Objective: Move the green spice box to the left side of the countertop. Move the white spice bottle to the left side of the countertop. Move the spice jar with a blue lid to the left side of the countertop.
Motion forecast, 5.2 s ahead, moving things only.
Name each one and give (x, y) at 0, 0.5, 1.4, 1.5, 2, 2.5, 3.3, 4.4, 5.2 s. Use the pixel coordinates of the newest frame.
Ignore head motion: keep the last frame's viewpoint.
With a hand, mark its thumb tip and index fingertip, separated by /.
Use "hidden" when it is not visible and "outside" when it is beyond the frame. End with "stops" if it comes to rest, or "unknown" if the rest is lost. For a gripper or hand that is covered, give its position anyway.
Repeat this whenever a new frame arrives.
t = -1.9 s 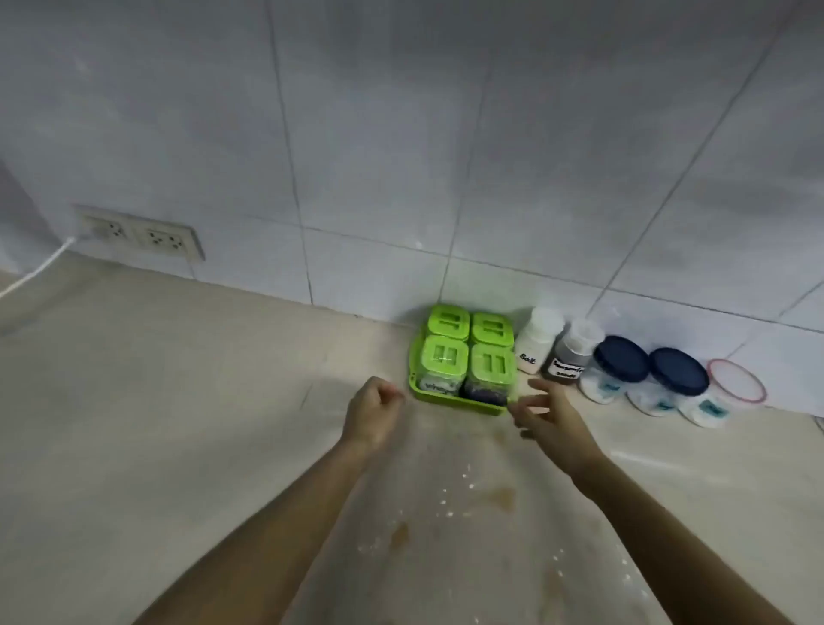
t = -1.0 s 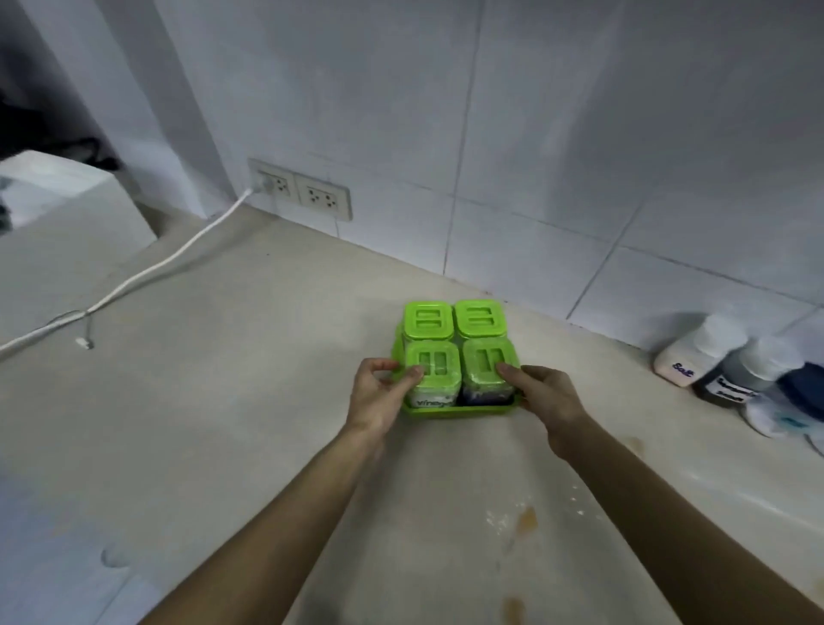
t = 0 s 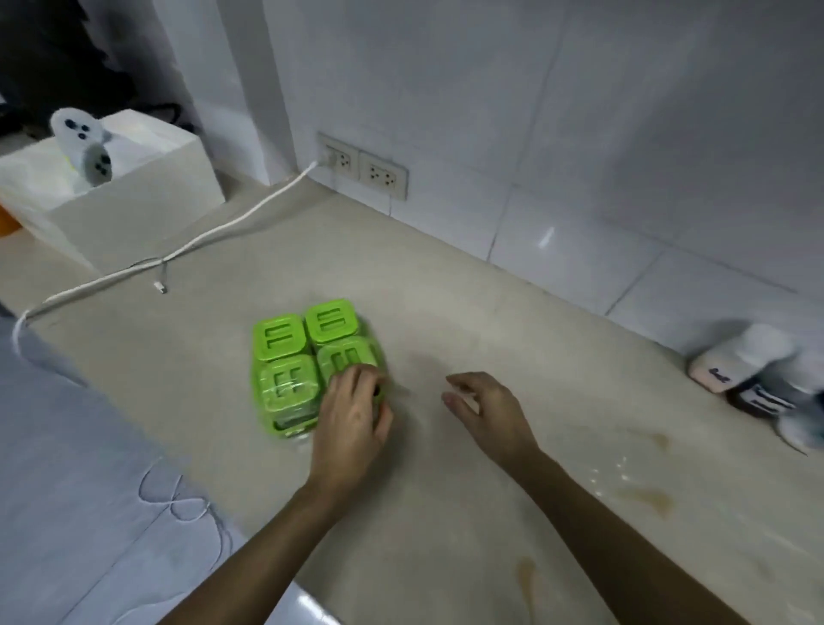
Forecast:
white salt bottle: (736, 358) (736, 358) (711, 357) (641, 337) (427, 310) (406, 309) hidden (399, 301) (399, 301)
dark spice bottle with white cap: (780, 385) (780, 385) (768, 383) (711, 366) (481, 308) (435, 302) hidden (440, 298) (440, 298)
spice jar with blue lid: (807, 425) (807, 425) (807, 425) (807, 425) (807, 425) (807, 425) (807, 425) (584, 372) (426, 345)
spice jar with blue lid: outside outside outside outside hidden hidden outside (699, 374) (480, 339)
left hand: (396, 402)/(397, 386) (747, 399)/(761, 361) (718, 354)/(729, 323) (659, 335)/(665, 301) (438, 304)/(437, 270) (417, 297)/(402, 266) outside (594, 392)/(599, 341) (440, 369)/(425, 332)
right hand: (458, 399)/(460, 386) outside (764, 378)/(779, 343) (715, 360)/(731, 326) (474, 302)/(479, 265) (442, 308)/(451, 260) outside (671, 400)/(699, 337) (473, 374)/(502, 310)

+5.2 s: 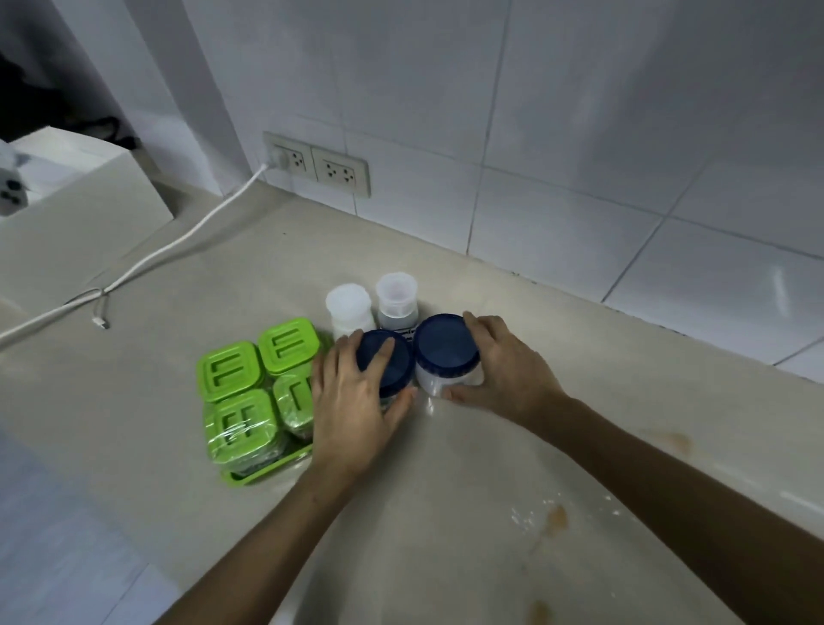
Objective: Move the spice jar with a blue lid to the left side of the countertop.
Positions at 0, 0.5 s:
spice jar with blue lid: (385, 367) (417, 380)
spice jar with blue lid: (447, 353) (476, 358)
left hand: (406, 392)/(385, 351) (679, 486)/(669, 443)
right hand: (444, 393)/(470, 314) (764, 483)/(795, 444)

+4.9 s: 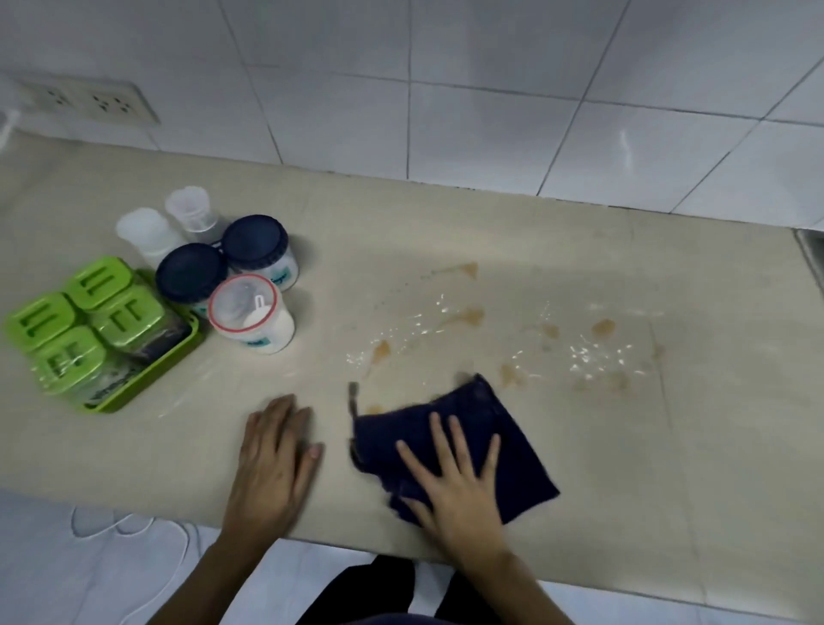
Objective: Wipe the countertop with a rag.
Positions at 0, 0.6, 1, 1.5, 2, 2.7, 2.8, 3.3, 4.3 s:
dark blue rag: (451, 451) (423, 440) (521, 372) (449, 332) (389, 359) (504, 374) (611, 371) (512, 419) (551, 319)
left hand: (317, 445)/(304, 414) (301, 433)/(285, 403) (306, 433)/(284, 401) (307, 437)/(282, 401) (306, 430)/(284, 397) (411, 429)/(399, 382) (440, 418)/(427, 373) (449, 423)/(430, 386) (449, 426)/(436, 387)
right hand: (405, 496)/(407, 441) (369, 495)/(355, 431) (453, 368)/(471, 333) (416, 340)/(420, 307) (359, 382)/(347, 346) (503, 396)/(511, 356) (584, 375)/(606, 345) (514, 456)/(513, 405) (489, 312)/(497, 280)

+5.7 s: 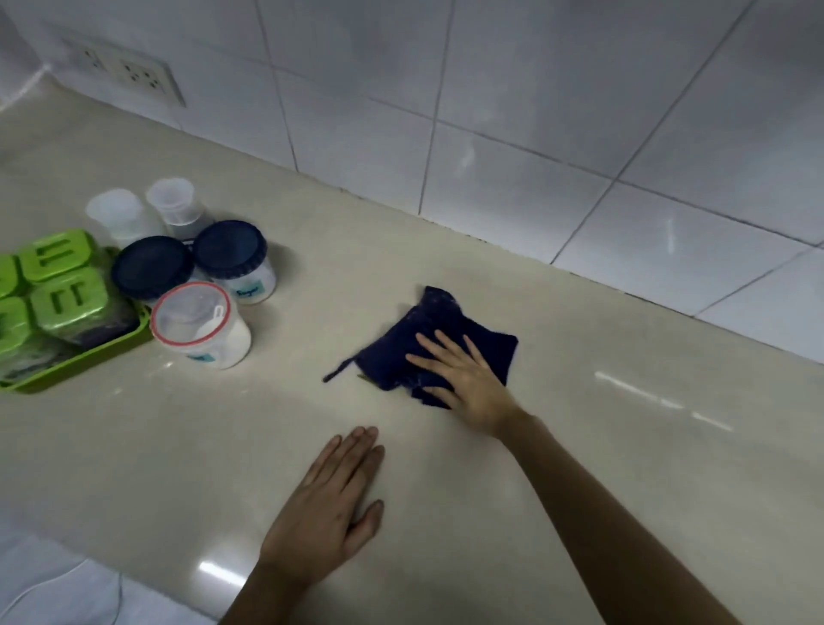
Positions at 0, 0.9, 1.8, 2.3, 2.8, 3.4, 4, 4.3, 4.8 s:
dark blue rag: (435, 350) (647, 512) (494, 433) (467, 404) (454, 409) (481, 490) (521, 523) (656, 608) outside
left hand: (383, 502)/(381, 447) (386, 505)/(382, 450) (383, 506)/(383, 449) (383, 503)/(383, 447) (384, 503)/(384, 448) (378, 504)/(379, 451) (464, 585)/(460, 525) outside/(515, 558) (425, 567)/(407, 516)
right hand: (439, 381)/(426, 350) (626, 527)/(659, 495) (488, 491)/(488, 441) (446, 445)/(452, 405) (463, 474)/(461, 438) (461, 591)/(466, 541) outside/(578, 618) outside outside

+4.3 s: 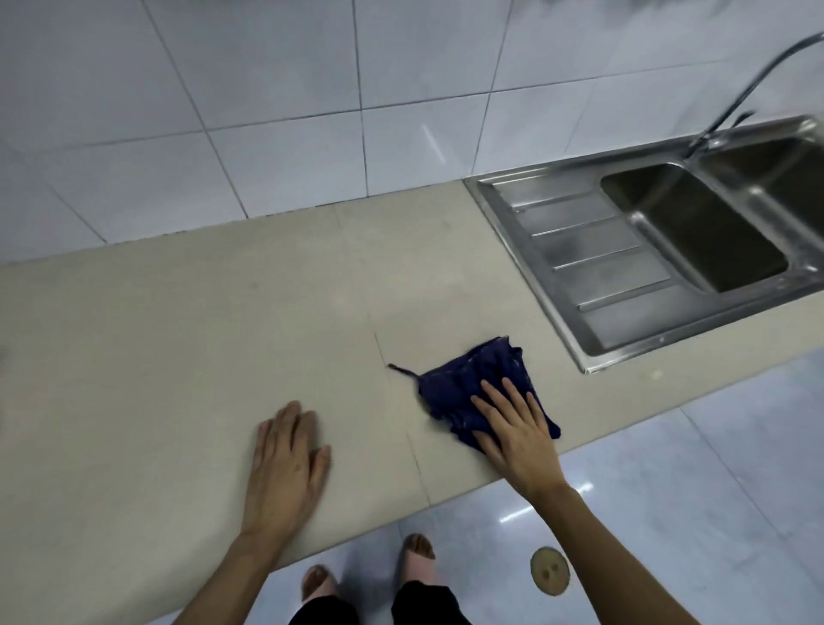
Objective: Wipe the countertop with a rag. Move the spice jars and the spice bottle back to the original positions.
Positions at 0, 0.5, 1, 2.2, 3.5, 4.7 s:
spice jar with red lid: outside outside outside (297, 264) (376, 203) (376, 203)
dark blue rag: (487, 393) (518, 401) (518, 401) (518, 401) hidden hidden
left hand: (321, 450)/(305, 422) (224, 474)/(206, 457) outside (233, 370)/(221, 352) (196, 386)/(185, 370) outside
right hand: (480, 427)/(479, 396) (390, 422)/(398, 395) (76, 484)/(86, 447) (249, 279)/(270, 230) (233, 336)/(233, 310) outside

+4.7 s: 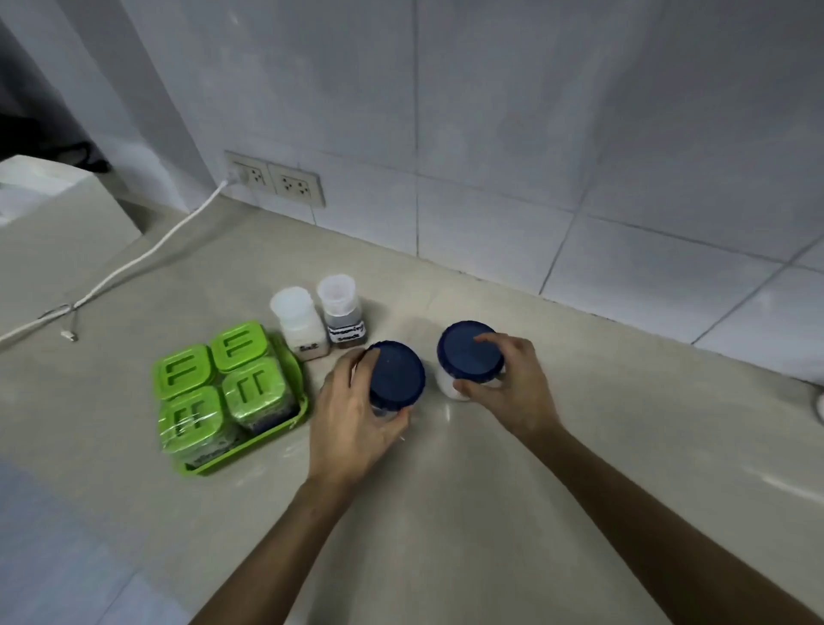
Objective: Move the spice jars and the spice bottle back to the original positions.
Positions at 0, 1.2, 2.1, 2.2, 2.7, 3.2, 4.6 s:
white salt bottle: (300, 322) (300, 322) (300, 322) (300, 322) (307, 321) (426, 345) (633, 308)
dark spice bottle with white cap: (342, 311) (342, 311) (342, 311) (342, 311) (337, 316) (485, 342) (677, 331)
spice jar with blue lid: (393, 379) (665, 346) (731, 363) stops
spice jar with blue lid: (469, 360) outside (817, 373) stops
left hand: (417, 412)/(385, 352) (769, 367)/(731, 314) (500, 376)/(501, 347) (436, 360)/(438, 335) (304, 318)/(305, 276) (448, 331)/(460, 292) (563, 419)/(569, 404)
right hand: (468, 388)/(487, 340) (816, 383)/outside (572, 415)/(575, 384) (506, 397)/(508, 366) (325, 309)/(315, 274) (494, 338)/(492, 301) (575, 412)/(577, 388)

